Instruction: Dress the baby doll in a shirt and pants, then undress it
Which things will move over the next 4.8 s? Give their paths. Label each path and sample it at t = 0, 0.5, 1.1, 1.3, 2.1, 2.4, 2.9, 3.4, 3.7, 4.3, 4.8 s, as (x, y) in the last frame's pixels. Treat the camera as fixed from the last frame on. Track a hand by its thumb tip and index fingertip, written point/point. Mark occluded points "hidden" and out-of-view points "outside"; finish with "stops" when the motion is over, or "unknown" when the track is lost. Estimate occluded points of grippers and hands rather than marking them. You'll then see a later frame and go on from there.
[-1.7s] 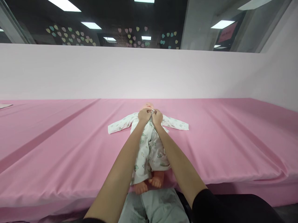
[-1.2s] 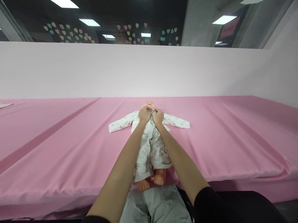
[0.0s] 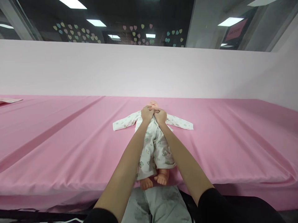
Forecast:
left hand: (153, 109)/(152, 107) (151, 111)/(150, 107) (152, 110)/(153, 109) (151, 111)/(152, 109) (150, 112)/(151, 108) (147, 115)/(151, 114) (151, 116)/(152, 116) (151, 116)/(153, 115) (150, 116)/(152, 114) (151, 116)/(153, 113) (152, 116)/(150, 109)
right hand: (155, 111)/(154, 110) (154, 111)/(153, 111) (155, 110)/(154, 111) (154, 111)/(153, 111) (155, 111)/(154, 110) (154, 117)/(153, 112) (157, 115)/(155, 112) (155, 116)/(154, 111) (154, 119)/(153, 112) (156, 115)/(155, 112) (154, 117)/(156, 113)

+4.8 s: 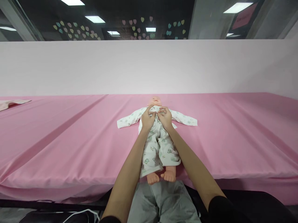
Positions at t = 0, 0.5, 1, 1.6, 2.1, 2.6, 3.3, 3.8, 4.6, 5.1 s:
left hand: (155, 113)/(154, 105) (155, 113)/(154, 107) (154, 115)/(155, 113) (153, 115)/(155, 115) (157, 116)/(156, 116) (158, 116)/(158, 116) (157, 116)/(157, 116) (157, 116)/(156, 114) (154, 131)/(155, 124) (150, 131)/(151, 131)
right hand: (158, 113)/(160, 109) (158, 111)/(159, 111) (157, 117)/(157, 113) (165, 117)/(162, 113) (161, 116)/(159, 114) (159, 116)/(160, 113) (159, 116)/(158, 114) (157, 117)/(156, 116) (160, 127)/(156, 118) (167, 126)/(165, 125)

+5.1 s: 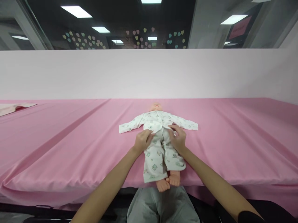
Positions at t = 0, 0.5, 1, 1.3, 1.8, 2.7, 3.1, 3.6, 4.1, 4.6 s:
left hand: (152, 134)/(153, 135) (142, 131)/(143, 131) (150, 135)/(152, 131) (148, 134)/(148, 135) (149, 131)/(148, 123) (143, 133)/(142, 134) (143, 133)/(142, 134) (143, 133)/(142, 134) (141, 138)/(146, 135) (157, 111)/(157, 112)

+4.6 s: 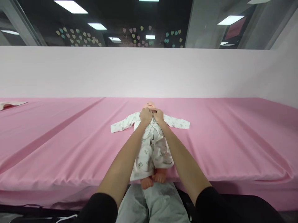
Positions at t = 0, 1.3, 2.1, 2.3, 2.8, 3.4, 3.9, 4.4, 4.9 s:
left hand: (149, 109)/(149, 111) (149, 109)/(149, 111) (146, 116)/(148, 116) (148, 119)/(150, 119) (151, 118)/(151, 119) (146, 119)/(148, 118) stops
right hand: (153, 111)/(149, 110) (153, 110)/(152, 111) (152, 117)/(149, 116) (152, 119)/(151, 119) (154, 119)/(152, 120) (152, 122)/(148, 118) stops

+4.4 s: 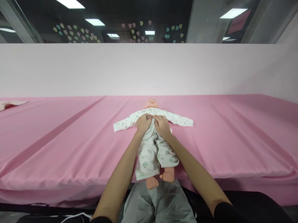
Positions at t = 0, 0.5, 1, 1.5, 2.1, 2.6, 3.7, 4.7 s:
left hand: (151, 117)/(152, 117) (151, 116)/(150, 117) (152, 116)/(151, 117) (153, 119)/(152, 122) (153, 122)/(154, 124) (152, 122)/(154, 124) (117, 119)/(111, 115) (146, 144)/(145, 145)
right hand: (156, 121)/(151, 116) (156, 121)/(152, 116) (155, 122)/(151, 115) (155, 123)/(155, 124) (155, 122)/(156, 124) (155, 122)/(155, 126) (196, 115)/(196, 112) (165, 137)/(165, 137)

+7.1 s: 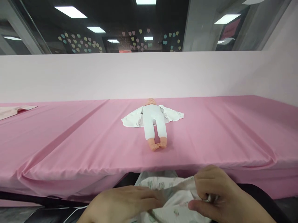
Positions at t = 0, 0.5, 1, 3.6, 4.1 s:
white patterned baby pants: (171, 198) (164, 197) (174, 178) (259, 202) (259, 202)
right hand: (182, 200)/(202, 204) (194, 177)/(209, 182) (175, 174)/(179, 180) (196, 218)/(187, 210) (192, 214)/(188, 217)

